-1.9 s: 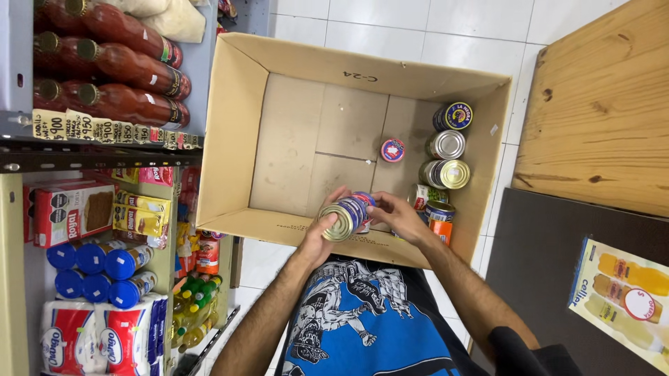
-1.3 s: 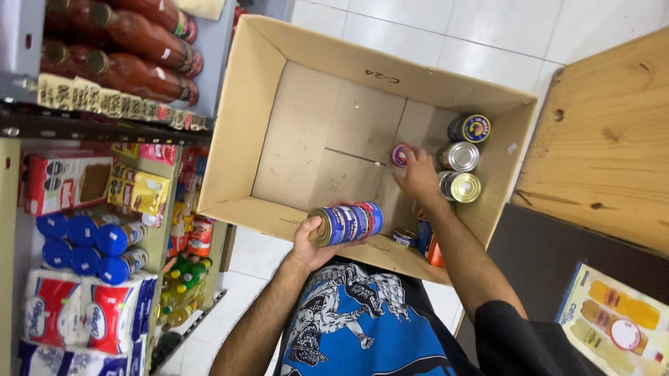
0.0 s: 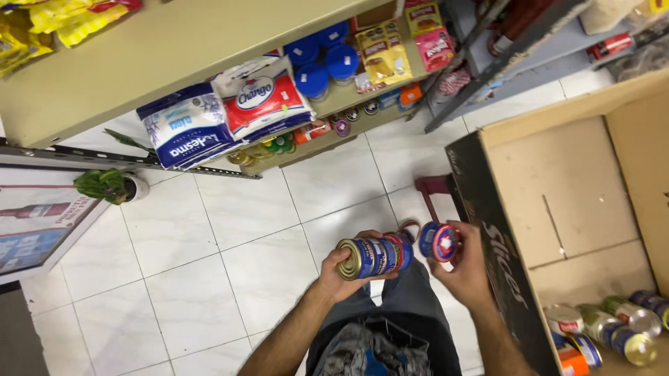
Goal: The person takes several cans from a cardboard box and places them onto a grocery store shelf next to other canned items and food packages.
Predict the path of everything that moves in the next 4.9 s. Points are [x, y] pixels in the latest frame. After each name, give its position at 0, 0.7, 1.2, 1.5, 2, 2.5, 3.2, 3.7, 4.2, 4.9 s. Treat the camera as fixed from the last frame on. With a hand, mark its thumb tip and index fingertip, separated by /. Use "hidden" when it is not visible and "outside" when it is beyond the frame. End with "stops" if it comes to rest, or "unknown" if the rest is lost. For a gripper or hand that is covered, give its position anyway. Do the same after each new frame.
blue can with red lid: [400, 252] [348, 180] [346, 169] [340, 168] [349, 166] [347, 166] [349, 160] [362, 154] [359, 151] [357, 143]
short stack of red-lidded cans: [439, 241] [370, 164] [360, 152] [357, 140] [367, 129] [363, 119] stops
blue can with navy and yellow lid: [354, 259] [321, 193] [324, 178] [319, 178] [330, 174] [328, 175] [329, 171] [318, 149] [333, 159] [339, 155]
blue can with navy lid and gold base: [371, 257] [331, 189] [332, 176] [327, 175] [337, 172] [335, 172] [336, 168] [324, 150] [341, 158] [347, 156]
blue can with yellow rim: [387, 255] [341, 185] [339, 172] [334, 172] [344, 169] [341, 169] [342, 165] [328, 150] [348, 156] [355, 157]
left hand: [346, 250]/[380, 234] [316, 189]/[334, 178] [320, 175]/[334, 166] [315, 175]/[328, 165] [326, 170]/[338, 163] [324, 171]/[337, 164] [325, 167]/[338, 156] [318, 146]/[322, 143] [329, 154]/[342, 144] [332, 150]/[334, 141]
right hand: [427, 260]/[450, 223] [368, 176]/[374, 154] [360, 162]/[361, 143] [356, 149]/[358, 130] [364, 138]/[372, 122] [362, 127]/[368, 112] [351, 157]/[348, 150] [362, 154]/[361, 143] [361, 154]/[354, 144] [347, 169]/[350, 146]

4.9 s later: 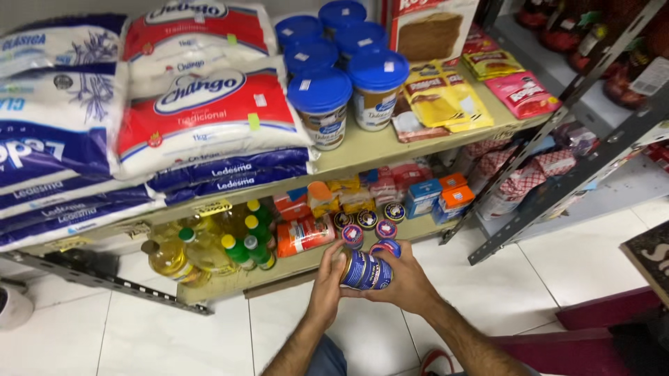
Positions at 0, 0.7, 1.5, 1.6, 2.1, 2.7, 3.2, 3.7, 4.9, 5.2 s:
blue can with red lid: [386, 251] [402, 247] hidden hidden hidden hidden hidden hidden hidden hidden
blue can with navy and yellow lid: [352, 268] [362, 260] [383, 219] [390, 220] stops
blue can with navy lid and gold base: [368, 272] [382, 269] [461, 233] [467, 236] [474, 238] [445, 232] [446, 231] [461, 230] [466, 235] [469, 237]
blue can with yellow rim: [383, 275] [397, 273] [460, 251] [467, 253] [472, 256] [435, 245] [384, 245] [366, 213] [395, 203] [394, 205]
left hand: [342, 254]/[346, 240] [369, 263]/[365, 248] [389, 231]/[382, 209] [397, 234]/[388, 207] [390, 236]/[384, 217] [445, 271]/[418, 237] [395, 266]/[374, 234] [369, 222]/[363, 202] [400, 207]/[379, 191] [402, 210]/[387, 202]
right hand: [366, 297]/[372, 255] [376, 294]/[386, 252] [455, 234]/[462, 226] [460, 236]/[468, 229] [466, 238]/[471, 231] [440, 229]/[443, 225] [436, 231]/[448, 224] [452, 231]/[464, 223] [457, 236]/[470, 224] [461, 240]/[474, 226]

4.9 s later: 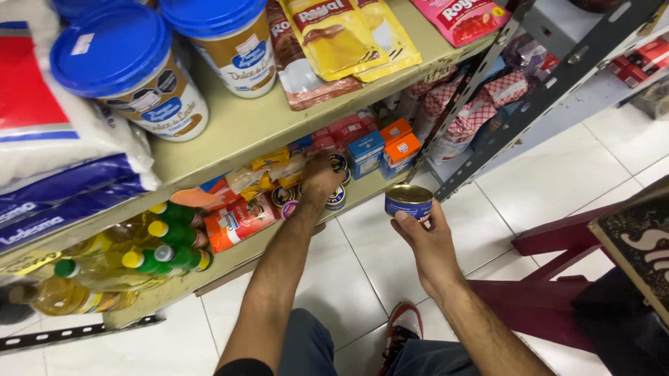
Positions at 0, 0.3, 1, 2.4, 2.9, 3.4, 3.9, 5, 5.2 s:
blue can with red lid: hidden hidden [386, 195] [405, 199] [397, 207] [378, 210] hidden hidden hidden
blue can with navy lid and gold base: [409, 203] [413, 203] [364, 205] [329, 186] stops
left hand: [344, 168]/[318, 153] [348, 170]/[330, 163] [363, 222]/[358, 185] [339, 199]/[328, 174] [339, 202]/[326, 170] [381, 228]/[381, 194] [356, 195]/[354, 185] [353, 196]/[354, 183] [366, 170]/[356, 155]
right hand: [396, 210]/[412, 188] [400, 214]/[417, 189] [350, 223]/[375, 192] [396, 211]/[402, 183] [388, 216]/[402, 180] [387, 233]/[406, 194] [385, 238]/[392, 213] [393, 258]/[395, 234] [391, 259]/[392, 236]

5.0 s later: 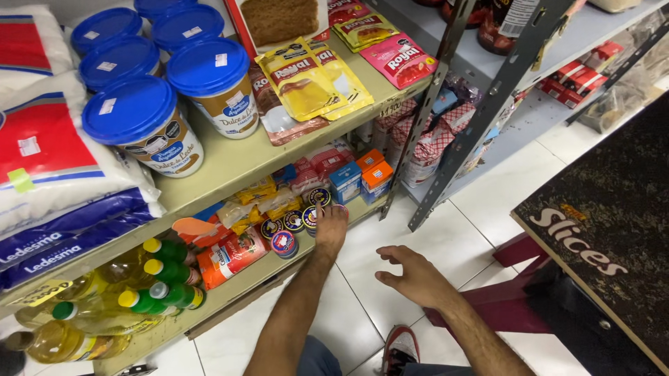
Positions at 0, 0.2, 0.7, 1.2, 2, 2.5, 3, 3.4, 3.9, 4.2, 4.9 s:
blue can with red lid: hidden hidden [340, 217] [340, 217] [340, 217] [340, 217] [340, 217] [340, 217] [338, 217] [341, 202] [343, 198]
light blue carton: [345, 182] [345, 182] [347, 180] [329, 160] [347, 151] [379, 140] [377, 140] stops
left hand: [339, 225]/[339, 212] [348, 199]/[338, 186] [346, 188]/[336, 173] [329, 164]/[310, 147] [344, 156]/[327, 140] [376, 146]/[367, 122] [373, 160]/[361, 140] [372, 160]/[360, 142] [340, 226]/[339, 224] [344, 213]/[342, 204] [323, 225]/[313, 201]
right hand: [378, 275]/[379, 253] [376, 276]/[376, 256] [373, 280]/[372, 260] [369, 281]/[368, 261] [368, 283]/[366, 259] [372, 283]/[368, 259] [372, 284]/[370, 260] [373, 285]/[371, 261] [373, 288]/[370, 264] [375, 291]/[370, 265] [372, 299]/[367, 273]

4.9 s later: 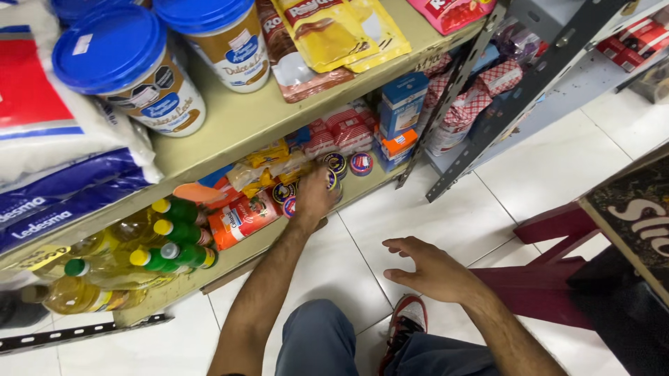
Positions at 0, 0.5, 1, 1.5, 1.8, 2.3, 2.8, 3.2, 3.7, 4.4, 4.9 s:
blue can with navy and yellow lid: hidden [329, 187] [329, 187] [329, 187] [325, 191] [319, 197] [321, 185] [322, 179] [324, 168] hidden hidden
blue can with navy lid and gold base: [326, 181] [286, 199] [292, 201] [289, 200] [285, 203] [285, 203] [285, 203] [285, 203] [285, 203] hidden hidden
left hand: [338, 191]/[329, 165] [302, 206]/[285, 186] [305, 215]/[296, 189] [302, 216]/[291, 184] [345, 199]/[350, 181] [330, 208]/[333, 207] [337, 186]/[334, 173] [346, 185]/[346, 174] [367, 222]/[365, 197] unknown
right hand: [390, 274]/[385, 246] [389, 276]/[386, 248] [389, 279]/[385, 251] [361, 275]/[358, 242] [358, 276]/[354, 246] [360, 277]/[354, 248] [363, 279]/[358, 250] [359, 274]/[354, 243] [370, 222]/[368, 189] unknown

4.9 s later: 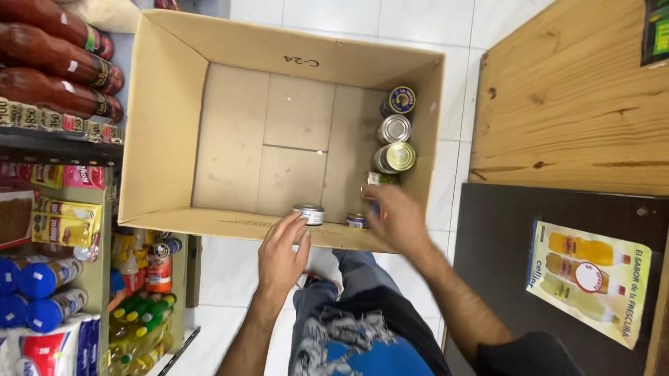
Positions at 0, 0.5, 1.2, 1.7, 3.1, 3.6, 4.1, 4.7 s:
navy can with yellow lettering: hidden hidden [342, 204] [324, 213] [306, 200] [290, 212] [290, 216] [266, 261]
navy La Negra can: [401, 100] [401, 100] [401, 100] [397, 102] [288, 204] [275, 219] [274, 224] [247, 273]
pair of stacked blue and yellow cans: [388, 107] [388, 107] [388, 107] [388, 107] [387, 109] [389, 109] [318, 124] [278, 219]
left hand: [308, 232]/[307, 220] [311, 228]/[310, 221] [341, 226]/[317, 188] [339, 217]/[318, 195] [291, 196]/[284, 183] [278, 211]/[274, 200] [275, 215]/[272, 205] [237, 269]/[247, 229]
right hand: [367, 212]/[365, 190] [379, 195]/[379, 179] [349, 212]/[351, 200] [388, 115]/[401, 93] [383, 122]/[395, 99] [388, 115]/[395, 98] [325, 146]/[317, 107] [294, 241]/[263, 200]

